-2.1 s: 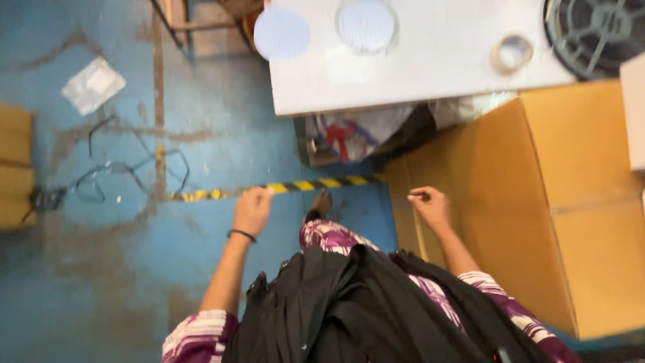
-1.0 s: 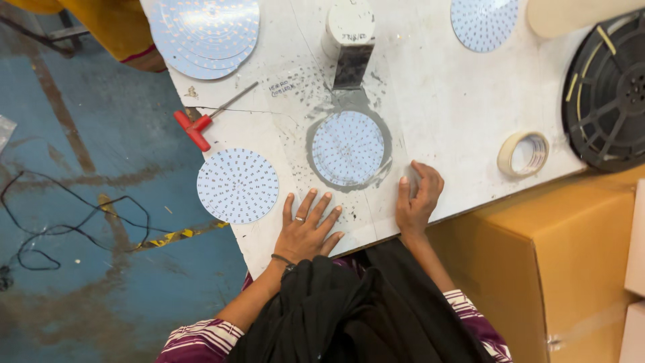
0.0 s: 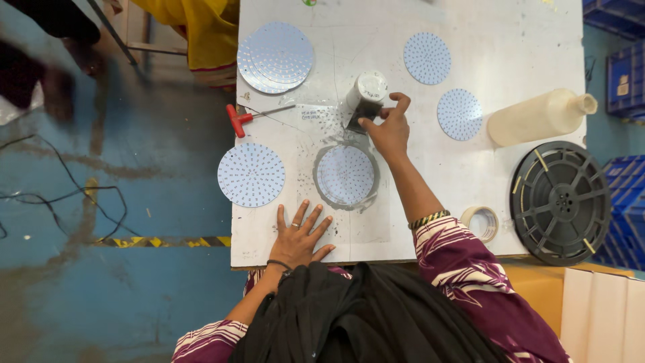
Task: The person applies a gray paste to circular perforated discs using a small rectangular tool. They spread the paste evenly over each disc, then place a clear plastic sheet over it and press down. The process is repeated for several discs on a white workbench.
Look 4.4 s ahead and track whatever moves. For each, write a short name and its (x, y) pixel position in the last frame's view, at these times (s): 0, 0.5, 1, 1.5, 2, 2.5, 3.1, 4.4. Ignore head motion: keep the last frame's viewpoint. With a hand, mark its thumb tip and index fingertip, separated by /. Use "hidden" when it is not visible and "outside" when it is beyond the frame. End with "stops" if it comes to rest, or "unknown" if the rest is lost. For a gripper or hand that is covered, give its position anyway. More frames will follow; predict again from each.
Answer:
dark rectangular scraper: (364, 116) (352, 122) (354, 137) (347, 141) (335, 163) (327, 154) (331, 216) (317, 204)
right hand: (360, 122)/(393, 96) (366, 123)/(364, 120) (371, 127)/(362, 130) (361, 138)/(365, 139) (350, 166)/(336, 166) (348, 154)/(338, 150) (346, 218)/(338, 210) (330, 193)/(323, 188)

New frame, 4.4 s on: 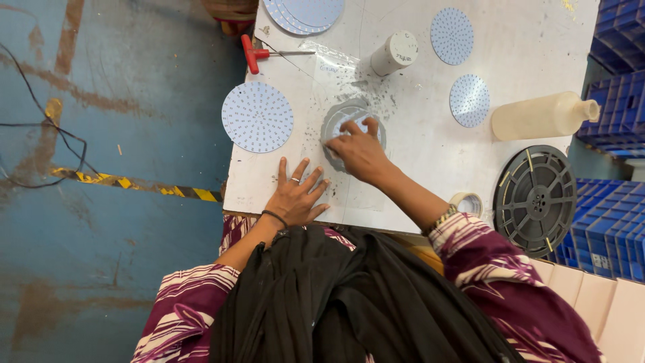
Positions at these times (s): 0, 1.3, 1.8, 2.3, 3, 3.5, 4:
dark rectangular scraper: (334, 152) (339, 158) (353, 115) (357, 162) (368, 118) (359, 171) (363, 117)
right hand: (337, 150)/(329, 145) (346, 158)/(335, 154) (367, 124)/(351, 121) (363, 163)/(352, 157) (376, 126)/(365, 122) (367, 178)/(359, 169) (371, 115)/(359, 114)

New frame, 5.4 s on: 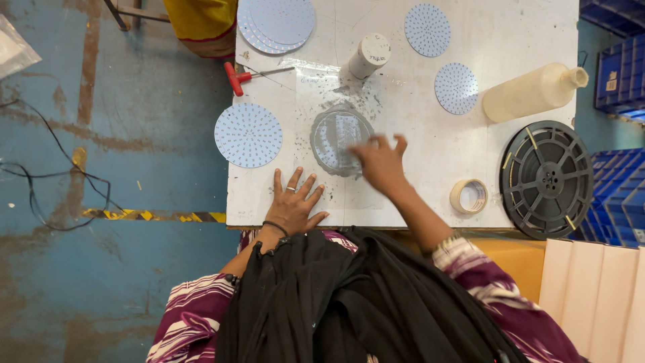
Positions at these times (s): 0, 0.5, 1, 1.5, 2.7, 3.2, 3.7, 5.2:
dark rectangular scraper: (353, 153) (347, 114) (350, 171) (355, 120) (343, 114) (362, 124) (348, 86) (332, 102)
right hand: (362, 158)/(349, 152) (364, 119)/(349, 115) (363, 174)/(349, 171) (367, 124)/(356, 120) (348, 118)/(339, 118) (377, 124)/(360, 129) (359, 103)/(349, 99) (336, 97)/(326, 103)

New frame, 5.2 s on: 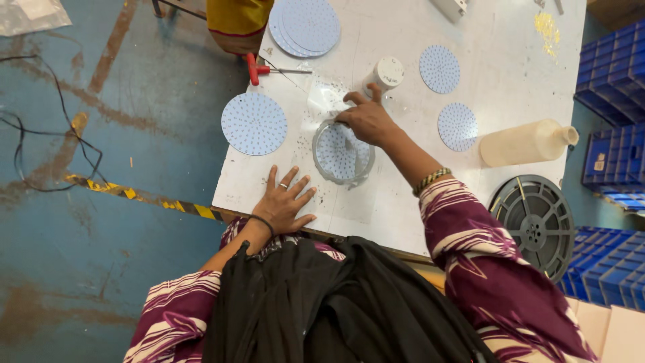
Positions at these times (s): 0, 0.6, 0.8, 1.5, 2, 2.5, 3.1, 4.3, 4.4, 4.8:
dark rectangular scraper: (343, 122) (365, 174) (362, 168) (360, 175) (336, 176) (380, 118) (383, 88) (369, 101) stops
clear plastic stencil sheet: (342, 149) (342, 149) (342, 149) (342, 149) (342, 149) (342, 149) (342, 149) (309, 125) (313, 124) (332, 129)
left hand: (314, 218)/(314, 189) (317, 218)/(316, 189) (316, 218)/(315, 189) (316, 218)/(315, 188) (315, 218)/(315, 191) (293, 216)/(307, 194) (294, 207)/(300, 189) (279, 173)/(278, 171) (281, 166)/(282, 164) (301, 154)/(302, 153)
right hand: (347, 119)/(337, 122) (377, 180)/(365, 178) (371, 170)/(358, 167) (364, 175)/(358, 176) (343, 175)/(335, 178) (381, 124)/(379, 95) (377, 93)/(407, 54) (335, 217)/(340, 206) (322, 215)/(323, 204) (308, 220)/(296, 206)

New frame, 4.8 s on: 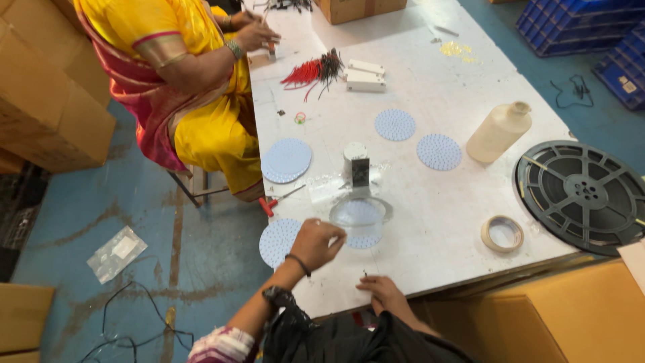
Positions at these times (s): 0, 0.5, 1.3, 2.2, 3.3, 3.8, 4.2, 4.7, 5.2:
clear plastic stencil sheet: (358, 211) (379, 200) (371, 214) (369, 236) (370, 235) (372, 229) (371, 229) stops
pale blue perforated disc: (359, 225) (365, 231) (442, 228) stops
pale blue perforated disc: (288, 158) (288, 158) (288, 158) (288, 158) (375, 187) (425, 289) (391, 260) (382, 266) (384, 267)
left hand: (343, 239)/(343, 238) (358, 213)/(359, 211) (347, 253)/(347, 250) (356, 302)/(357, 295) (360, 299)/(361, 292) (362, 271)/(362, 267) (365, 286)/(366, 283) (358, 269)/(359, 266) (356, 282)/(357, 277)
right hand: (376, 297)/(360, 287) (353, 250)/(351, 226) (418, 263)/(404, 249) (373, 194)/(376, 199) (399, 218)/(413, 176) (434, 316)/(452, 287) (396, 291)/(411, 258) (406, 292)/(410, 279) (394, 292)/(408, 273)

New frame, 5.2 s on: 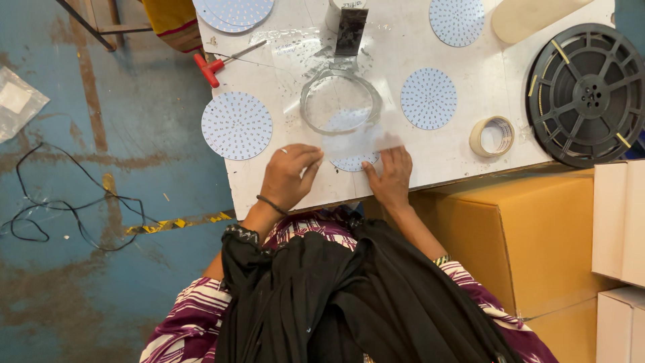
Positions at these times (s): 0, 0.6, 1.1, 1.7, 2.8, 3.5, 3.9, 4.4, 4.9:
pale blue perforated disc: (354, 141) (356, 140) (350, 133) (342, 118) (340, 118) stops
left hand: (319, 161)/(321, 156) (325, 177)/(329, 169) (329, 186)/(335, 166) (328, 189)/(335, 171) stops
right hand: (363, 163)/(380, 142) (365, 159)/(383, 140) (368, 159)/(383, 133) (367, 145)/(380, 117) (364, 142)/(380, 113) (373, 142)/(381, 116) (369, 141)/(382, 111) (366, 137)/(378, 111) (367, 136)/(381, 110)

